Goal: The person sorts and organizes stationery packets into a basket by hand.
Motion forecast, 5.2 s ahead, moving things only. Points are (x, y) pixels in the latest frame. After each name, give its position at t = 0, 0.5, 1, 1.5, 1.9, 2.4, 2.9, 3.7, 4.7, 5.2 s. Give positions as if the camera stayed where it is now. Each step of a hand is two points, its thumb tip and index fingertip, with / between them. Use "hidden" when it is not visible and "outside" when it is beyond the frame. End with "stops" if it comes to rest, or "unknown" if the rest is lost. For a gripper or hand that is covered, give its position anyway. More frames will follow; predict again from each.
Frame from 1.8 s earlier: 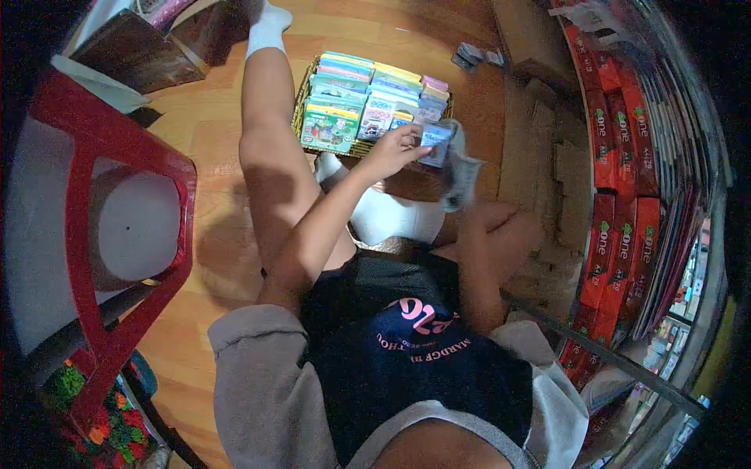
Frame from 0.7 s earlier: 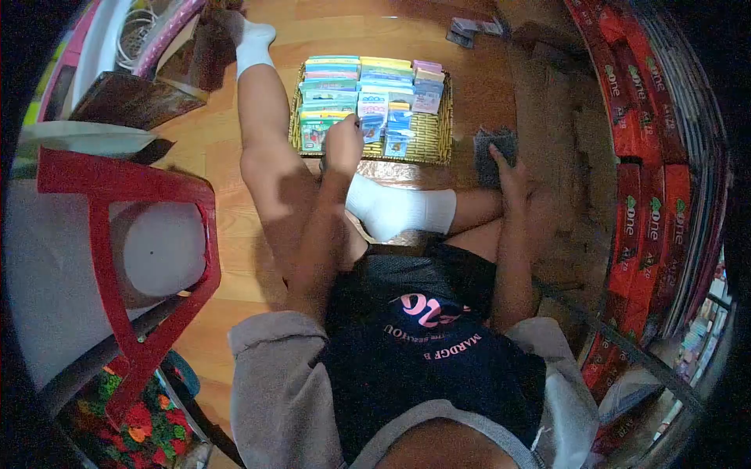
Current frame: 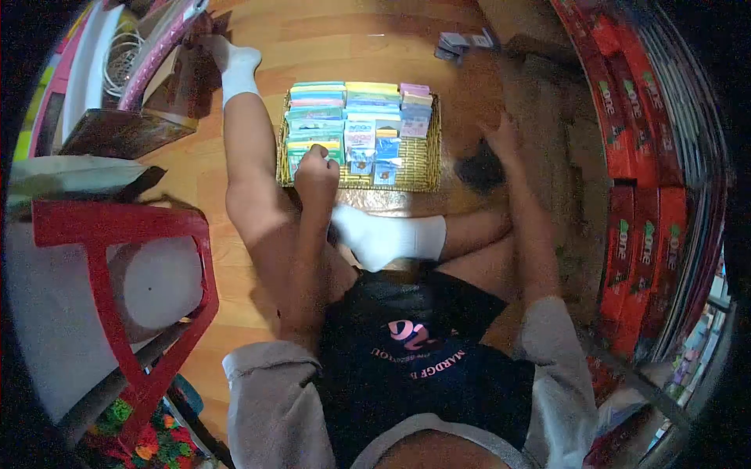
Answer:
grey cleaning cloth: (480, 170) (480, 170) (480, 170) (480, 170) (474, 165) (401, 164) (394, 177) (459, 169) (490, 177) (482, 172)
light blue stationery packet: (455, 40) (449, 40) (456, 41) (399, 158) (379, 148) (388, 150) (377, 153) (349, 142) (363, 165) (358, 165)
left hand: (331, 160)/(324, 155) (327, 142)/(317, 139) (352, 140)/(343, 136) (382, 152)/(388, 151) (358, 138)/(369, 136) (385, 158)/(387, 149) (374, 152)/(376, 138) (340, 140)/(334, 125) (362, 158)/(367, 150) (416, 93)/(417, 83)
right hand: (476, 120)/(494, 106) (437, 41)/(452, 35) (463, 41)/(469, 41) (427, 162)/(423, 159) (474, 159)/(488, 142) (393, 160)/(408, 137) (389, 169)/(392, 143) (473, 144)/(460, 145) (511, 157)/(498, 153) (511, 155)/(496, 157)

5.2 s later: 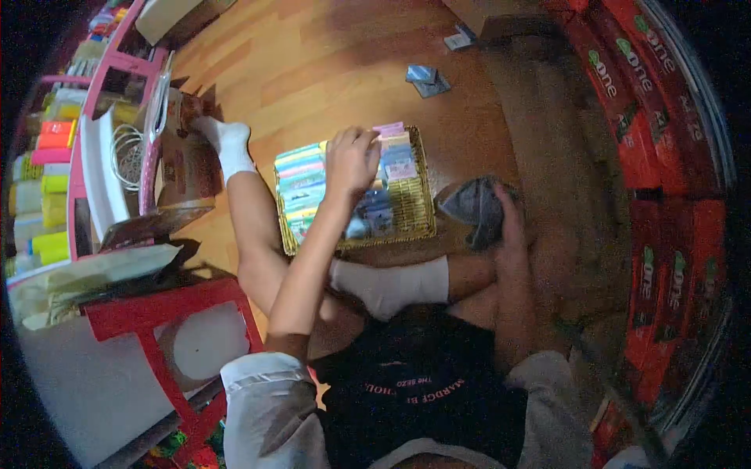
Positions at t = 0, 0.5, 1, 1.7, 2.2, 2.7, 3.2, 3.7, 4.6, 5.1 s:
grey cleaning cloth: (474, 209) (503, 200) (432, 239) (422, 258) (477, 210) (482, 207) (479, 203) (480, 202) (530, 191) (499, 207)
dark blue stationery packet: (421, 74) (430, 82) (435, 239) (384, 216) (348, 200) (398, 159) (398, 160) (403, 178) stops
grey-blue packet with white back: (433, 87) (433, 87) (433, 87) (433, 87) (433, 87) (433, 87) (433, 87) (433, 87) (486, 157) (461, 222)
left hand: (375, 146)/(374, 133) (420, 89)/(419, 75) (437, 240)/(445, 229) (401, 251)/(409, 242) (366, 200)/(350, 199) (415, 175)/(397, 162) (419, 173)/(394, 157) (422, 134)/(402, 119) (468, 161)/(482, 164) (435, 227)/(458, 232)
right hand: (499, 186)/(489, 186) (525, 180)/(505, 186) (431, 238)/(438, 209) (412, 249)/(417, 224) (496, 187)/(497, 182) (509, 180)/(495, 177) (510, 177)/(493, 174) (514, 178)/(491, 175) (554, 184)/(536, 174) (516, 185)/(501, 176)

